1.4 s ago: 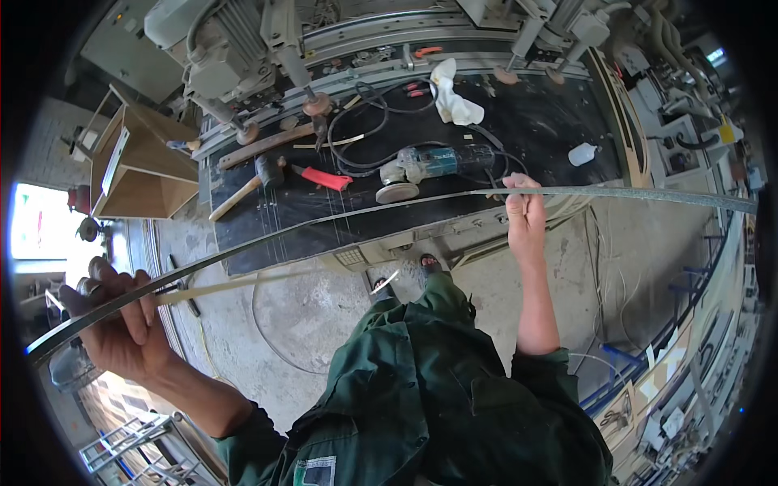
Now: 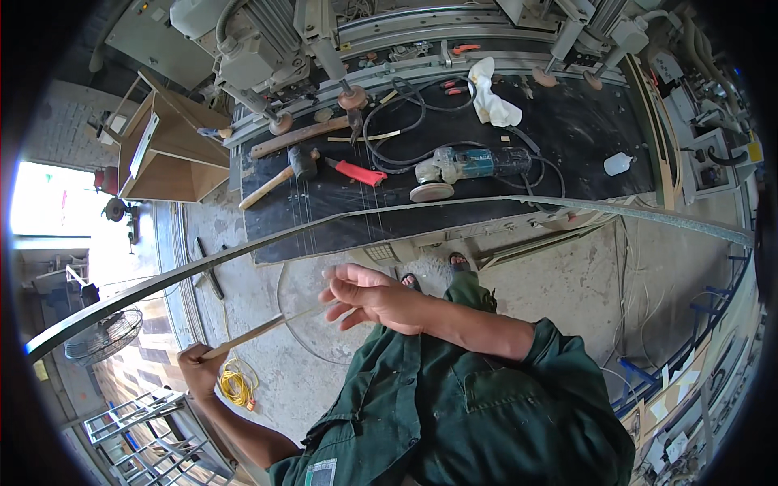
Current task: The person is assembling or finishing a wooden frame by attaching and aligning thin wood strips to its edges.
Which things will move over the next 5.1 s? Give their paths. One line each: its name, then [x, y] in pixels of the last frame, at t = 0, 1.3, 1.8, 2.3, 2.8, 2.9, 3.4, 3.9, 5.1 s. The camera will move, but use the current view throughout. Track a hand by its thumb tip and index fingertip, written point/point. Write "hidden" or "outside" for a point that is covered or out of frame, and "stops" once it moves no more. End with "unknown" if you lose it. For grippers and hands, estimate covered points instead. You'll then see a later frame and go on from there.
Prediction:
large wooden frame: [389, 209] [389, 209] [389, 209] [422, 203] [420, 201] [419, 202] [419, 201] [410, 203] [405, 213]
thin wood edging strip: [261, 329] [397, 260] [405, 230] [392, 212] [392, 210] [392, 211] stops
left hand: [222, 352]/[214, 357] [356, 277]/[359, 273] [357, 250]/[353, 249] [352, 232]/[344, 238] [356, 233]/[348, 237] [356, 234]/[348, 237] [354, 233]/[349, 237] [356, 233]/[349, 237] [358, 225]/[358, 222]
right hand: [333, 282]/[322, 286] [440, 250]/[447, 236] [453, 219]/[456, 211] [427, 208]/[446, 206] [428, 205]/[450, 206] [429, 205]/[450, 206] [432, 206]/[448, 210] [431, 216]/[427, 207] [435, 214]/[428, 209]

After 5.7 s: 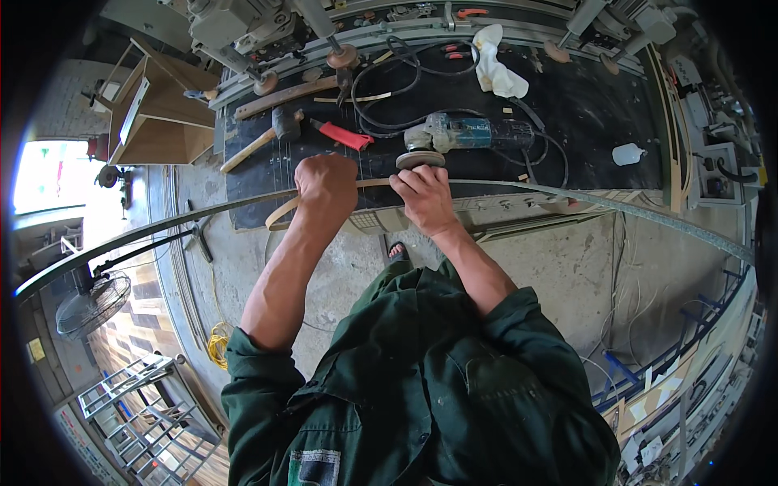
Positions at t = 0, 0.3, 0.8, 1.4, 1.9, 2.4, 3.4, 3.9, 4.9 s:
large wooden frame: [379, 182] [378, 183] [352, 183] [354, 182] [398, 180] [350, 180] [381, 185] [244, 185] [265, 19]
thin wood edging strip: [368, 183] [367, 184] [348, 194] [349, 181] [413, 180] [416, 178] [365, 186] [419, 183] [306, 193]
left hand: [335, 188]/[337, 184] [336, 190]/[336, 184] [337, 230]/[324, 229] [313, 186]/[317, 184] [351, 167]/[344, 158] [337, 171]/[316, 169] [335, 197]/[321, 189] [339, 192]/[329, 185] [346, 187]/[347, 185]
right hand: [405, 191]/[392, 177] [404, 193]/[392, 179] [378, 195]/[367, 177] [377, 194]/[365, 176] [364, 194]/[349, 179] [364, 194]/[353, 178] [410, 205]/[413, 187] [373, 203]/[368, 190] [361, 194]/[349, 185]

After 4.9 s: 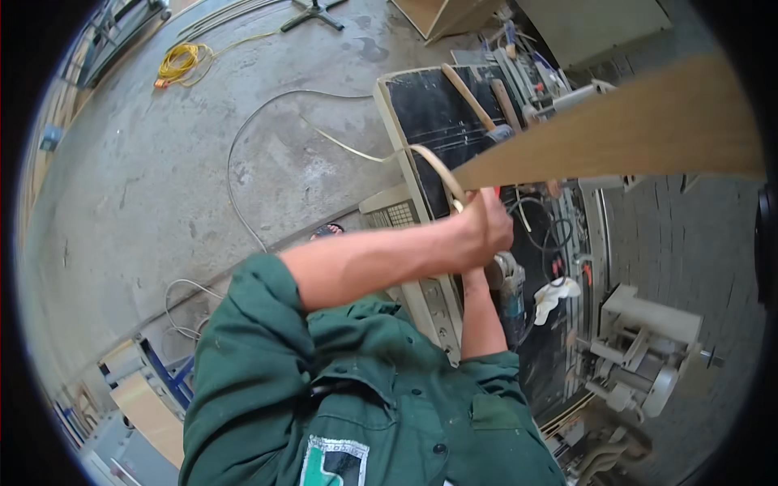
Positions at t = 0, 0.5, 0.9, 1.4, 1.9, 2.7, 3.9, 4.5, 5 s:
large wooden frame: [596, 136] [598, 145] [593, 189] [589, 212] [591, 207] [584, 178] [573, 138] [447, 110] [403, 99]
thin wood edging strip: [440, 168] [387, 220] [410, 223] [408, 226] [413, 221] [421, 213] [422, 197] [430, 142] [437, 247]
left hand: [469, 218]/[469, 218] [453, 254]/[457, 234] [475, 247]/[471, 231] [464, 243]/[461, 229] [464, 234]/[461, 231] [464, 220]/[460, 228] [467, 235]/[466, 222] [477, 226]/[476, 215] [444, 212]/[436, 198]
right hand: [437, 216]/[443, 203] [455, 214]/[456, 209] [453, 214]/[454, 212] [447, 213]/[450, 215] [447, 210]/[450, 219] [445, 203]/[453, 215] [448, 210]/[454, 214] [444, 190]/[458, 188] [403, 180]/[413, 179]

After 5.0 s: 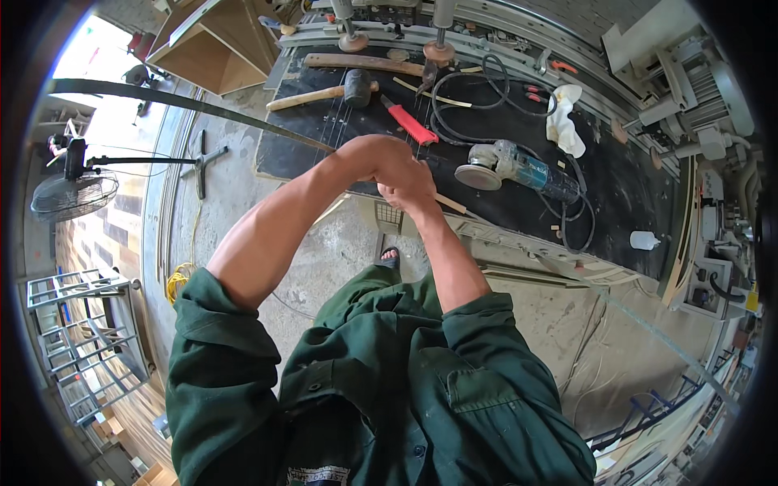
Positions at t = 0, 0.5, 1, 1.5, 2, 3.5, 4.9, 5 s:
large wooden frame: [304, 140] [326, 122] [319, 121] [318, 124] [483, 187] [572, 293] [495, 205] [492, 207]
thin wood edging strip: [450, 203] [466, 205] [320, 150] [422, 178] [420, 162] [498, 227] [496, 221] [493, 223]
left hand: [407, 185]/[395, 180] [426, 171]/[405, 168] [367, 162]/[375, 160] [368, 157]/[379, 152] [348, 151]/[363, 148] [418, 208]/[421, 198] [401, 215]/[409, 194] [391, 219]/[406, 196]
right hand: [376, 183]/[383, 172] [389, 163]/[399, 158] [392, 159]/[404, 165] [471, 208]/[475, 213] [563, 277]/[614, 282] [435, 210]/[461, 162] [553, 227]/[574, 224] [550, 233]/[570, 226]

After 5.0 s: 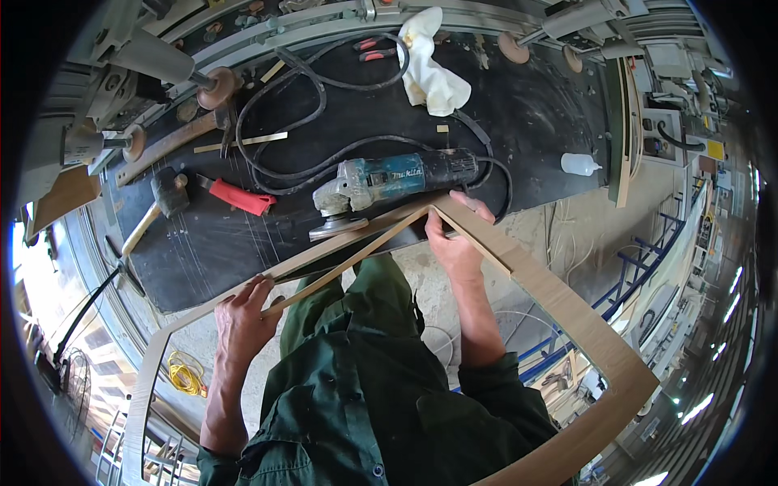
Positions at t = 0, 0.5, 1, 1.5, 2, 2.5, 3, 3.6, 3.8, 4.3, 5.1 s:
large wooden frame: [353, 237] [351, 241] [347, 265] [333, 267] [331, 267] [342, 264] [344, 262] [343, 263] [343, 257] [340, 257] [337, 256]
thin wood edging strip: [362, 254] [364, 265] [364, 285] [326, 326] [387, 264] [381, 261] [377, 261] [381, 258] [389, 248] [410, 236] [395, 242]
left hand: [274, 310]/[269, 282] [283, 302]/[274, 283] [287, 306]/[278, 293] [425, 327]/[404, 329] [357, 282]/[342, 293] [354, 277]/[338, 285] [353, 273]/[337, 282] [348, 269]/[321, 274] [349, 265]/[323, 271] [341, 264]/[317, 271] [341, 264]/[313, 270]
right hand: [435, 212]/[454, 197] [437, 220]/[457, 209] [444, 247]/[447, 222] [443, 238]/[445, 230] [442, 237]/[446, 234] [444, 237]/[448, 231] [446, 238]/[449, 231] [444, 232]/[447, 229] [461, 239]/[457, 223] [367, 240]/[366, 258] [362, 244]/[365, 264]

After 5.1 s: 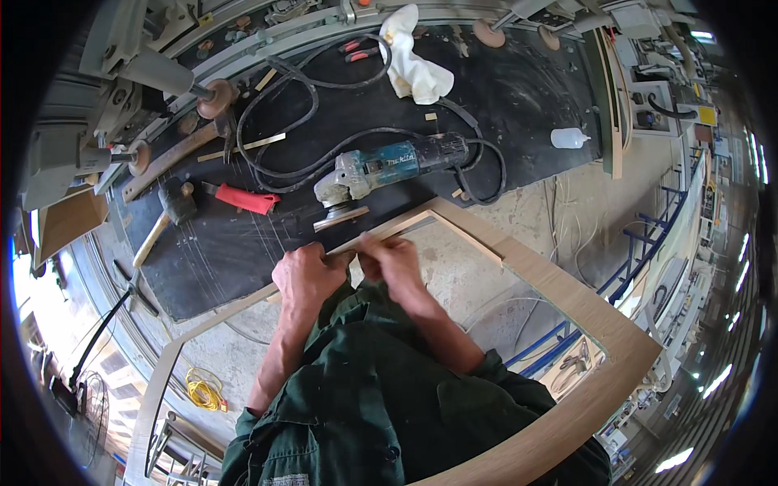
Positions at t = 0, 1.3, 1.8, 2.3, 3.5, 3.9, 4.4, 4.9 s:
large wooden frame: [340, 249] [251, 296] [346, 244] [284, 285] [289, 284] [298, 276] [338, 242] [323, 245]
thin wood edging strip: [395, 230] [306, 272] [360, 244] [355, 255] [319, 276] [324, 270] [368, 239] [327, 253]
left hand: [345, 256]/[319, 265] [359, 254]/[346, 251] [352, 253]/[329, 259] [354, 260]/[332, 263] [285, 295]/[274, 311] [286, 293]/[264, 297] [319, 257]/[294, 268] [310, 260]/[285, 269]
right hand: [363, 234]/[368, 254] [422, 203]/[430, 200] [382, 238]/[383, 232] [370, 253]/[371, 239] [356, 257]/[378, 238] [362, 254]/[386, 236] [407, 226]/[430, 216] [339, 250]/[370, 230]

